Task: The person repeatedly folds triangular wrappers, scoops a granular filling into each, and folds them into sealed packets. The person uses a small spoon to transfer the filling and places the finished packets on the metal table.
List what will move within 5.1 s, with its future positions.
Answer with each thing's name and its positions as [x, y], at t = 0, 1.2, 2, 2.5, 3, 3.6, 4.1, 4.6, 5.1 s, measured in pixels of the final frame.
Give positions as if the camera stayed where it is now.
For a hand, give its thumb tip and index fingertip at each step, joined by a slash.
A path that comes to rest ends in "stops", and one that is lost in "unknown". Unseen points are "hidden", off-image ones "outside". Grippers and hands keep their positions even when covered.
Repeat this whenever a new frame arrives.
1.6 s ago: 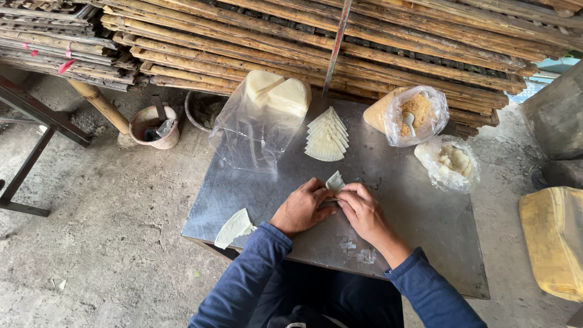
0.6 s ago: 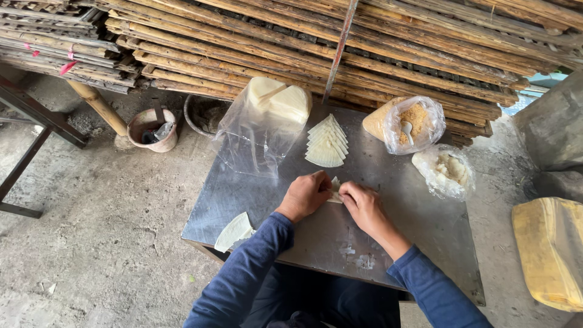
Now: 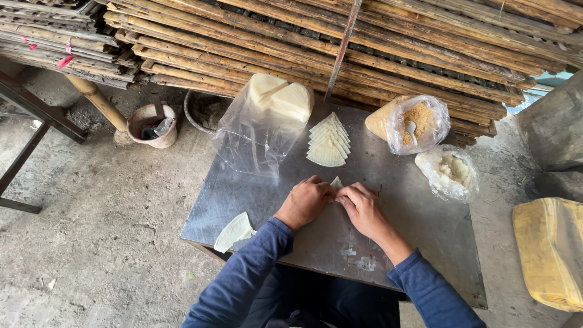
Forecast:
triangular pastry wrapper: [336, 189] [336, 187] [337, 186] [338, 188] [332, 187] [334, 187] [333, 192] [340, 178] [345, 249]
left hand: [332, 198]/[332, 195] [332, 190]/[329, 186] [332, 186]/[332, 182] [333, 189]/[331, 185] [323, 174]/[321, 170] [321, 171]/[317, 168] [322, 173]/[319, 169] [317, 168]/[314, 167] [315, 167]/[312, 166]
right hand: [340, 197]/[340, 196] [339, 197]/[342, 191] [341, 191]/[340, 187] [341, 193]/[342, 189] [327, 198]/[339, 174] [326, 198]/[341, 175] [328, 209]/[342, 183] [344, 190]/[345, 174] [357, 257]/[351, 251]

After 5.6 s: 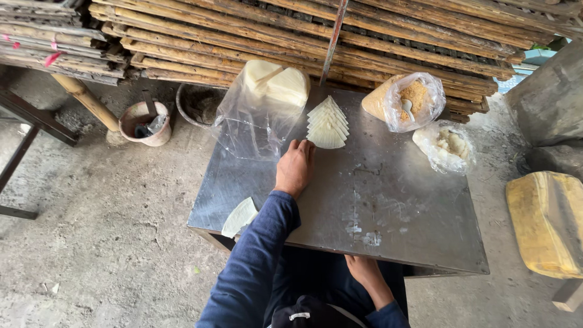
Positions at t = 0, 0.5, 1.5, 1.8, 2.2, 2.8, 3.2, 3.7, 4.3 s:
triangular pastry wrapper: hidden hidden [340, 132] [357, 130] [333, 169] [339, 175] stops
small white plastic spoon: [407, 108] [407, 108] [407, 108] [407, 108] [407, 108] [405, 106] [406, 104] [404, 106] [424, 108]
left hand: [313, 148]/[310, 148] [310, 144]/[307, 144] [311, 138]/[309, 135] [309, 138]/[308, 137] [324, 164]/[317, 161] [325, 175]/[320, 165] stops
right hand: [343, 246]/[344, 241] [354, 272]/[357, 267] [344, 125]/[345, 123] [359, 139]/[361, 136] [330, 181]/[332, 167] [405, 120]/[408, 113] [405, 114]/[410, 111] [412, 114]/[413, 115] [440, 117]/[439, 117]

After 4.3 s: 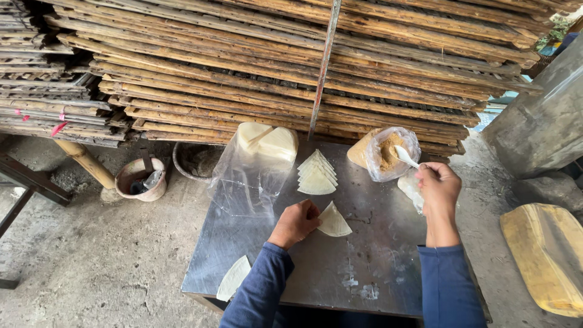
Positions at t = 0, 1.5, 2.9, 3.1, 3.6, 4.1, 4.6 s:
small white plastic spoon: [406, 158] [373, 188] [385, 155] stops
left hand: [319, 222]/[315, 214] [317, 221]/[316, 212] [324, 219]/[324, 211] [324, 219]/[325, 212] [325, 219]/[327, 218] [326, 235]/[328, 221] [328, 224]/[330, 218]
right hand: [422, 165]/[421, 165] [388, 203]/[392, 203] [345, 225]/[340, 219] [342, 223]/[340, 217] [335, 228]/[334, 223] [335, 229]/[335, 222] [339, 224]/[337, 219]

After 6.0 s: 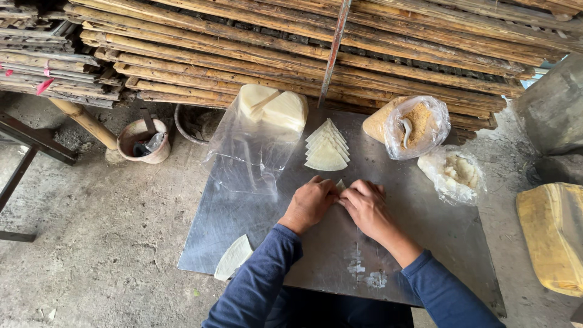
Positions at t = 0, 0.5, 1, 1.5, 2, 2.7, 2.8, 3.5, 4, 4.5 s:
left hand: [335, 197]/[334, 191] [336, 192]/[332, 189] [337, 188]/[333, 186] [335, 185]/[332, 184] [335, 195]/[335, 192] [322, 178]/[319, 174] [317, 174]/[313, 172] [310, 166]/[304, 168] [310, 163]/[307, 163] [312, 156]/[308, 157]
right hand: [340, 202]/[342, 198] [342, 196]/[343, 192] [343, 194]/[343, 189] [345, 192]/[344, 187] [345, 197]/[344, 193] [340, 197]/[338, 172] [342, 195]/[340, 178] [342, 327]/[340, 322] [334, 274]/[334, 264] [348, 231]/[345, 220]

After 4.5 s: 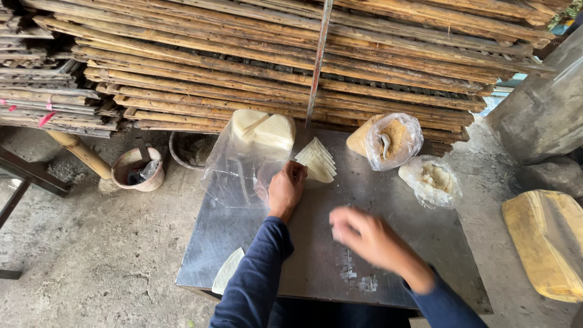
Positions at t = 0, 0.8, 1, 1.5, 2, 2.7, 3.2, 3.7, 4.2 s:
triangular pastry wrapper: hidden [356, 184] [343, 195] [334, 216] stops
left hand: [305, 168]/[301, 169] [312, 170]/[308, 173] [322, 185]/[320, 192] [326, 216]/[321, 200] [325, 218]/[320, 205] stops
right hand: [340, 233]/[337, 225] [358, 179]/[356, 177] [342, 206]/[342, 202] [346, 205]/[346, 198] [377, 170]/[379, 159] [376, 175]/[376, 172] [431, 222]/[435, 219] [453, 202]/[447, 200] [458, 180]/[452, 169]

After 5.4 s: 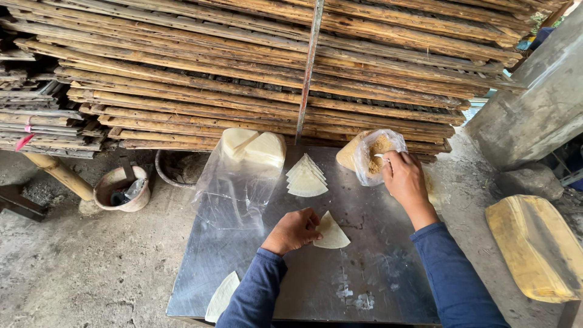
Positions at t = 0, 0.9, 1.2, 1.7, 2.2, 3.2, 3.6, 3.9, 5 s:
small white plastic spoon: [382, 157] [382, 161] [393, 156] [346, 217] [339, 231] [384, 153] stops
left hand: [320, 236]/[315, 226] [321, 236]/[316, 226] [318, 236]/[314, 226] [312, 233]/[310, 223] [312, 233]/[308, 224] [315, 225]/[314, 220] [318, 229]/[317, 221] [321, 231]/[319, 224] [324, 236]/[326, 228]
right hand: [386, 163]/[386, 157] [393, 161]/[392, 157] [407, 159]/[403, 157] [367, 220]/[362, 216] [363, 240]/[357, 232] [382, 174]/[380, 160] [345, 238]/[341, 234] [346, 234]/[341, 229] [335, 243]/[330, 234]

